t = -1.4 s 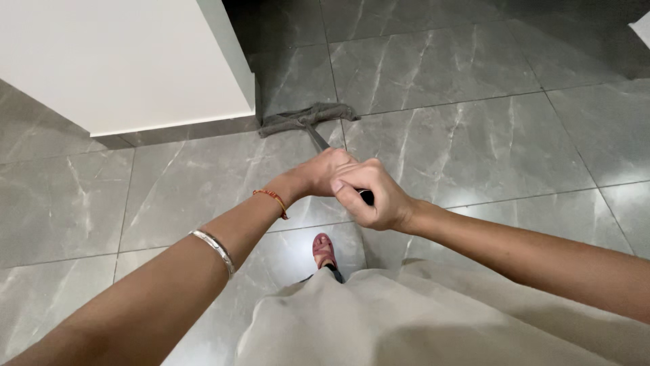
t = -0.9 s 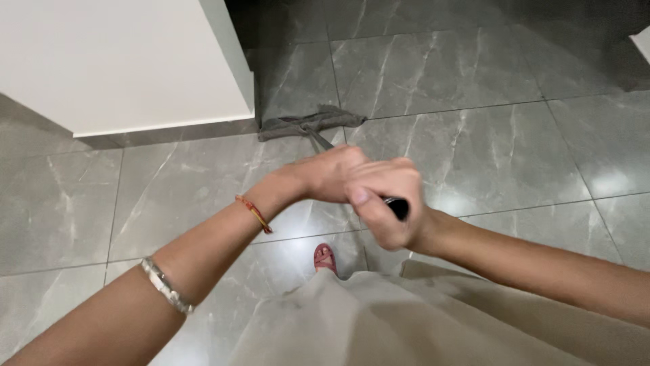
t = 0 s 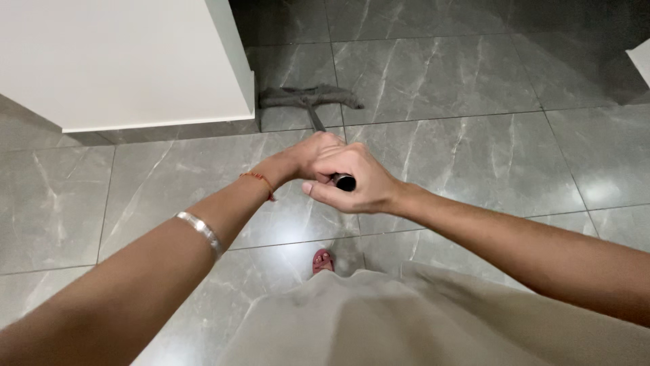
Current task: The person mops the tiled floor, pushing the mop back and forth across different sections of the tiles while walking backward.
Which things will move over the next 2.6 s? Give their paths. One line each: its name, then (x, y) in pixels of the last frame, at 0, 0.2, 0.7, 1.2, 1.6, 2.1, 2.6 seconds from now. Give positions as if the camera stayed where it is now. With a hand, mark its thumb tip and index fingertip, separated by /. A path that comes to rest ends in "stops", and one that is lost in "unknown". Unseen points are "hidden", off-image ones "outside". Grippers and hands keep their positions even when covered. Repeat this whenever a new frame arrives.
floor mop with gray cloth: (312, 112) (314, 116) (343, 138) (382, 222) (406, 291) (407, 328) (396, 338)
left hand: (340, 181)/(343, 170) (349, 195)/(350, 184) (359, 219)/(360, 208) (406, 268)/(405, 258) (424, 331)/(418, 319) outside outside
right hand: (308, 188)/(338, 186) (324, 220)/(358, 216) (355, 252)/(381, 248) (428, 333)/(461, 332) outside outside outside

